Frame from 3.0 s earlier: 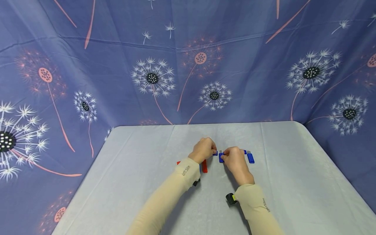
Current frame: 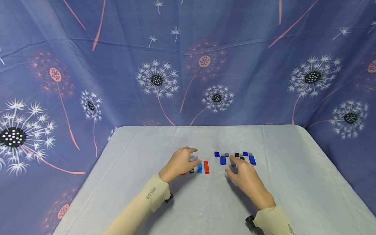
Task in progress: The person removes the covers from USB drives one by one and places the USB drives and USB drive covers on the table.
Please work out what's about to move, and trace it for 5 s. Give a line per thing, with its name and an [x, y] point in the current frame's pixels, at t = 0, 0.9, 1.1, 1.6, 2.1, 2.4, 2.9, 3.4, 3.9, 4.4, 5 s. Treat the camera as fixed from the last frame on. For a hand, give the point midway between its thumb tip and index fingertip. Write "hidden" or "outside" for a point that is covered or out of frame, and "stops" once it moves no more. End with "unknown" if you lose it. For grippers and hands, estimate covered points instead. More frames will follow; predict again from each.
red USB drive: [206, 168] [206, 168] [206, 168] [206, 168] [206, 168] [206, 166] [205, 166] [211, 169] [217, 175] [215, 185] [216, 191]
red USB cap: [206, 163] [206, 163] [206, 163] [206, 163] [206, 163] [205, 162] [204, 162] [208, 166] [213, 172] [209, 182] [206, 191]
left hand: [203, 157] [181, 171] [180, 171] [169, 174] [160, 179] [158, 180] [158, 181] [170, 183] [189, 184] [208, 187] [214, 189]
right hand: [233, 165] [245, 167] [243, 166] [228, 165] [210, 168] [208, 169] [209, 168] [214, 173] [221, 180] [218, 189] [214, 194]

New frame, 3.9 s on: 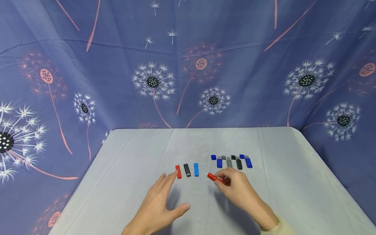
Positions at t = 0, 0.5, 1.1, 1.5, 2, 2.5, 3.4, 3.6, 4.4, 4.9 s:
red USB drive: [215, 179] [214, 189] [215, 196] [215, 197] [214, 199] [215, 201] [218, 206] [225, 195] [237, 178] [234, 161]
red USB cap: [210, 176] [207, 187] [205, 196] [204, 196] [203, 199] [203, 201] [207, 204] [201, 200] [180, 187] [186, 166]
left hand: [186, 189] [206, 191] [212, 193] [213, 199] [212, 205] [213, 209] [213, 211] unknown
right hand: [219, 183] [216, 193] [213, 199] [212, 202] [211, 204] [210, 207] [219, 211] [230, 200] [239, 181] [237, 164]

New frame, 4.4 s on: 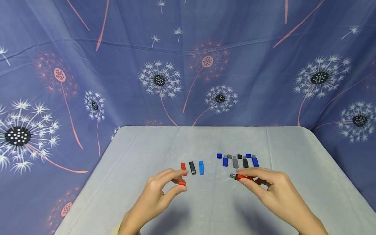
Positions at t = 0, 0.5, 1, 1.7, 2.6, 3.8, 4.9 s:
red USB drive: [240, 177] [238, 161] [231, 154] [226, 151] [219, 153] [217, 157] [216, 160]
red USB cap: [182, 184] [189, 164] [196, 155] [202, 143] [207, 146] [206, 151] [210, 156]
left hand: [191, 184] [196, 168] [202, 158] [208, 144] [214, 146] [212, 151] [216, 155]
right hand: [243, 181] [241, 164] [236, 157] [231, 150] [224, 152] [221, 156] [220, 160]

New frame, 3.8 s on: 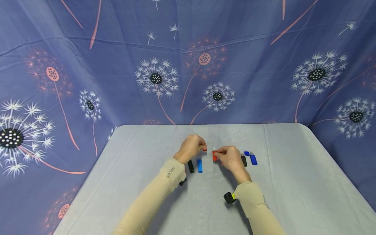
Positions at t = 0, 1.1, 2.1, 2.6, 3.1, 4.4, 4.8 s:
left hand: [210, 149] [214, 153] [214, 153] [215, 152] [212, 159] [191, 182] [183, 182]
right hand: [219, 154] [218, 158] [218, 159] [227, 155] [234, 162] [234, 174] [221, 175]

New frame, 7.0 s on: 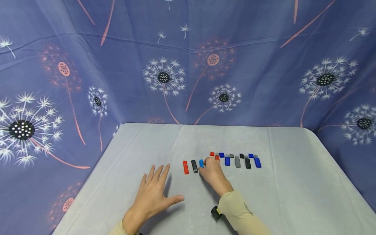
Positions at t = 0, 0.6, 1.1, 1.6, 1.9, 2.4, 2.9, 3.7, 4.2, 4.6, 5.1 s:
light blue USB drive: [202, 165] [205, 167] [219, 172] [229, 180] [227, 186] [225, 191] [224, 198] [221, 193] [222, 189] [221, 189] [222, 192]
light blue USB cap: [201, 161] [204, 163] [215, 169] [224, 177] [222, 183] [218, 190] [216, 196] [210, 193] stops
left hand: [178, 182] [182, 178] [191, 177] [210, 184] [216, 191] [221, 194] [224, 204] [217, 201] [217, 196] [217, 197] [216, 200]
right hand: [205, 169] [210, 172] [223, 177] [232, 184] [231, 190] [226, 196] [224, 202] [218, 199] [221, 195] [222, 195] [224, 199]

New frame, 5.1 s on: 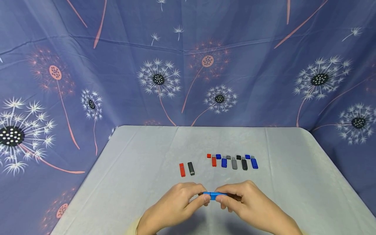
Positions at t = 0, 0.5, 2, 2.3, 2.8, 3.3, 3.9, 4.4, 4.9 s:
light blue USB drive: [217, 196] [217, 198] [218, 204] [218, 205] [219, 206] [218, 206] [219, 207] [219, 208] hidden
light blue USB cap: [207, 194] [207, 197] [208, 202] [208, 203] [208, 204] [208, 204] [209, 205] [210, 206] [187, 190]
left hand: [212, 203] [211, 206] [211, 211] [211, 212] [212, 213] [211, 213] [212, 214] [212, 215] [191, 200]
right hand: [219, 202] [218, 204] [221, 209] [221, 210] [223, 213] [224, 213] [226, 215] [228, 217] unknown

